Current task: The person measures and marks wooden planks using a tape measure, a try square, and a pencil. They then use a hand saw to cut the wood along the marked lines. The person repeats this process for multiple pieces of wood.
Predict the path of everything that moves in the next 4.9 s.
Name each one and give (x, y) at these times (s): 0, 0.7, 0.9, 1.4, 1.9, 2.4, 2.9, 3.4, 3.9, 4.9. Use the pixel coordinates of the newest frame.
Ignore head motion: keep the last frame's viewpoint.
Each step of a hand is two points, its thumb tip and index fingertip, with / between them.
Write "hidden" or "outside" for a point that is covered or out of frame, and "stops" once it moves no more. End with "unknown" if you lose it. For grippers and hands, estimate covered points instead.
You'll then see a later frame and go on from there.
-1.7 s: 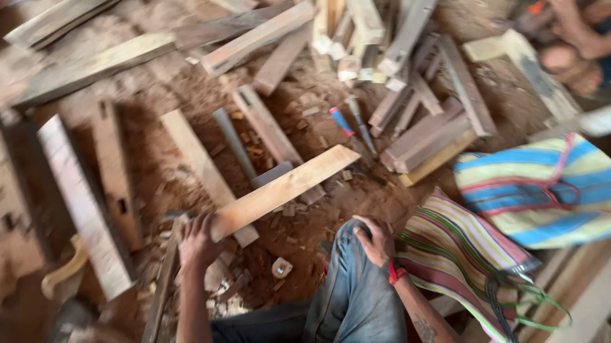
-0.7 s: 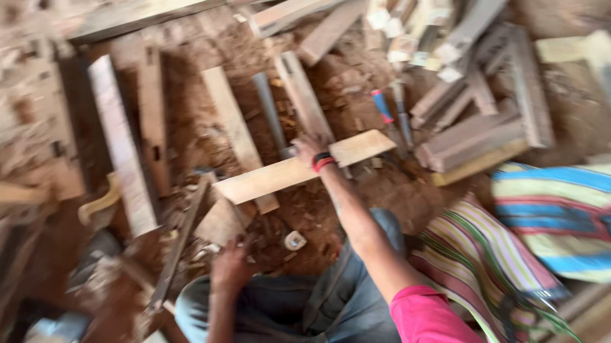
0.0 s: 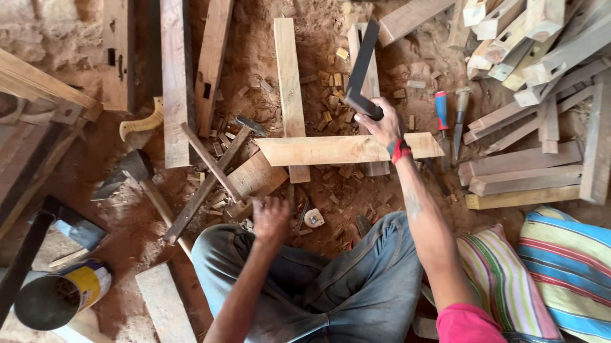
light wooden plank with angled ends: (349, 150) (349, 150) (349, 150) (349, 150) (349, 150) (349, 150) (349, 150) (349, 150) (349, 150) (351, 163)
dark metal try square: (359, 76) (339, 122) (339, 134) (301, 148) (290, 162) (291, 165) (290, 166) (289, 167) (289, 167) (417, 140)
thin blue-grey pencil: hidden hidden (294, 206) (284, 189) (275, 188) (238, 175) (268, 154) (275, 183) (277, 162) (266, 152)
wooden marking gauge: (220, 175) (232, 172) stops
left hand: (278, 222)/(284, 195) (314, 228)/(300, 218) (301, 210)/(294, 209) (298, 195)/(297, 201) (285, 194)/(283, 192) (257, 185)/(254, 170) (269, 152)/(264, 143) (278, 171)/(279, 164) (281, 151)/(279, 140) (274, 167)/(276, 156)
right hand: (355, 115)/(366, 103) (388, 117)/(384, 122) (381, 114)/(379, 115) (317, 121)/(322, 118) (297, 137)/(300, 120) (298, 139)/(308, 124) (297, 142)/(307, 124) (296, 144)/(306, 126) (295, 143)/(305, 125) (443, 178)/(431, 173)

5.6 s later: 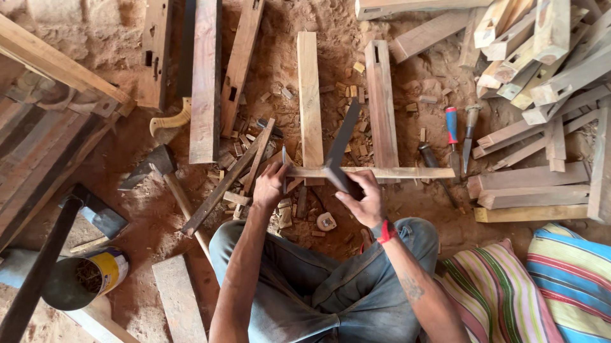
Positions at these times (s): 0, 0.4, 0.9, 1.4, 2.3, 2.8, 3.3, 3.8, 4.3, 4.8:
dark metal try square: (338, 151) (311, 148) (309, 147) (308, 148) (305, 149) (309, 135) (317, 153) (310, 153) stops
thin blue-grey pencil: (284, 161) (285, 163) (285, 166) (292, 184) (279, 170) (290, 143) (287, 161) (285, 166) stops
left hand: (282, 172)/(292, 162) (281, 173)/(294, 164) (284, 171)/(296, 168) (295, 175)/(295, 171) (290, 187)/(286, 172) (289, 160)/(295, 151) (295, 180)/(295, 160) (299, 181)/(294, 157) stops
right hand: (338, 194)/(347, 173) (334, 195)/(327, 176) (333, 193)/(326, 176) (337, 193)/(326, 176) (329, 195)/(323, 178) (329, 183)/(323, 164) (338, 204)/(330, 187) (331, 201)/(323, 183) stops

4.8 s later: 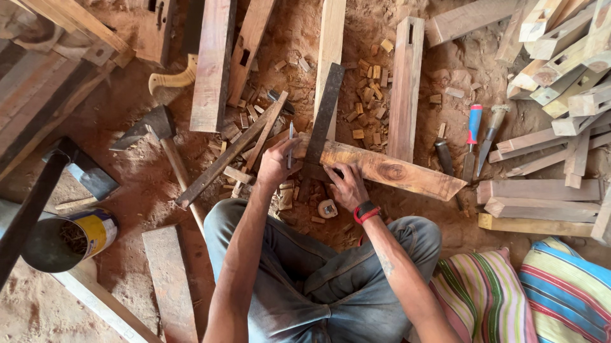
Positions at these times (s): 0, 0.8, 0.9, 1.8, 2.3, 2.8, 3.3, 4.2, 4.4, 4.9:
light wooden plank with angled ends: (376, 167) (374, 166) (374, 166) (374, 166) (375, 164) (365, 172) (362, 126) (381, 172) (380, 177) (355, 184)
dark metal try square: (320, 131) (320, 129) (319, 129) (318, 129) (435, 151) (467, 189) (444, 176) (422, 182) stops
thin blue-grey pencil: (290, 145) (297, 149) (298, 149) (287, 188) hidden hidden hidden (363, 218) (366, 222) hidden
wooden marking gauge: (256, 151) (256, 151) (256, 151) (256, 151) (256, 151) (256, 151) (256, 151) (256, 151) (256, 151) (282, 147)
left hand: (302, 165)/(301, 139) (305, 144)/(304, 134) (305, 143)/(305, 134) (293, 177)/(299, 170) (294, 163)/(296, 141) (297, 169)/(305, 145) (300, 183)/(285, 157) (243, 188)/(241, 160) (236, 182)/(246, 148) (299, 175)/(297, 160)
right hand: (334, 185)/(326, 167) (330, 184)/(326, 167) (329, 184)/(326, 167) (329, 183)/(323, 164) (398, 177)/(418, 170) (435, 181)/(453, 187) (411, 173)/(431, 174) (375, 213)/(347, 209) (372, 218)/(345, 212) (355, 220)/(331, 216)

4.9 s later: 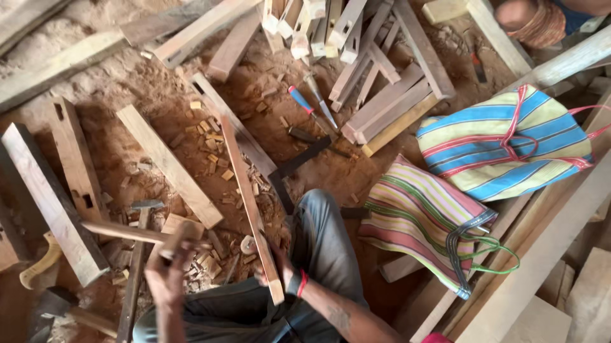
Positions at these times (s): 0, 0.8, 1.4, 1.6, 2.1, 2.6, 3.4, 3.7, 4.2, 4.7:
light wooden plank with angled ends: (251, 210) (245, 215) (246, 215) (248, 215) (249, 217) (248, 217) (247, 217) (243, 220) (231, 195) (229, 173)
wooden marking gauge: (153, 238) (217, 293) (215, 295) (213, 265) (219, 300) (216, 295) (215, 300) (214, 323) (194, 298) (120, 291)
left hand: (181, 245)/(179, 235) (261, 279)/(247, 275) (264, 271)/(242, 259) (259, 252)/(235, 238) (271, 286)/(246, 270) (266, 272)/(239, 257) (267, 279)/(240, 263) (269, 305)/(231, 289) (251, 275)/(204, 262) (195, 269)/(155, 251)
right hand: (269, 235)/(247, 248) (263, 262)/(244, 271) (266, 264)/(250, 270) (265, 257)/(246, 263) (267, 259)/(250, 264) (265, 247)/(237, 255) (262, 239)/(240, 247) (259, 240)/(243, 254) (240, 196)/(231, 206) (228, 98)/(192, 120)

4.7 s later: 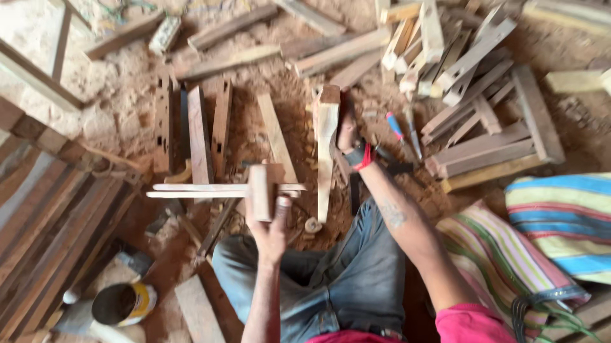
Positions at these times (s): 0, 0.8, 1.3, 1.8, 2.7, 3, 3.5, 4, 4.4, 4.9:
light wooden plank with angled ends: (327, 152) (327, 212) (329, 216) (337, 210) (328, 203) (317, 191) (328, 157) (327, 159) (315, 167) (312, 171)
wooden marking gauge: (239, 191) (253, 144) (250, 159) (272, 134) (255, 171) (280, 219) (294, 229) (243, 191) (219, 211) (240, 213)
left hand: (287, 198)/(265, 177) (314, 144)/(275, 114) (314, 152)/(282, 117) (337, 134)/(298, 103) (288, 178)/(273, 155) (317, 221)/(305, 206) (342, 236)/(305, 209) (276, 214)/(269, 188) (245, 230)/(241, 234) (302, 239)/(299, 244)
right hand: (351, 90)/(320, 100) (327, 123)/(305, 141) (328, 130)/(308, 147) (350, 124)/(329, 138) (332, 131)/(311, 151) (326, 197)/(311, 215) (339, 167)/(312, 176) (328, 159)/(330, 154) (322, 168)/(324, 165) (309, 230)/(311, 228)

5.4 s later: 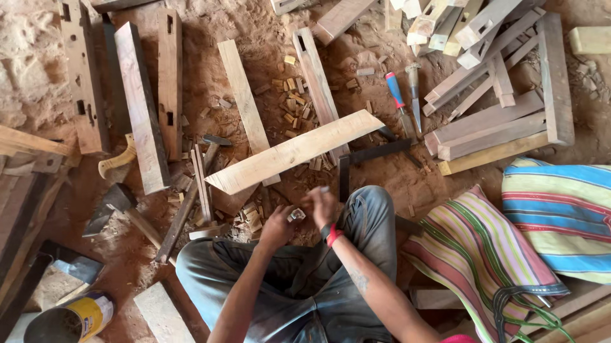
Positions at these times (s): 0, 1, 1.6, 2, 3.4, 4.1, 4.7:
thin blue-grey pencil: (320, 191) (337, 150) (375, 108) (374, 112) (375, 111) (378, 111) (381, 108)
wooden marking gauge: (204, 198) (204, 198) (175, 196) (199, 184) (200, 174) stops
small white tape measure: (296, 215) (256, 197) (219, 199) (227, 189) (215, 187) stops
left hand: (301, 222)/(303, 205) (261, 197)/(254, 196) (219, 196)/(204, 185) (231, 182)/(226, 187) (225, 181)/(213, 179) (229, 180)/(217, 183) (226, 186)/(217, 187)
right hand: (317, 182)/(307, 190) (322, 156)/(323, 155) (357, 109)/(359, 107) (359, 116)/(364, 115) (355, 113)/(360, 111) (359, 111)/(365, 109) (364, 113)/(369, 111)

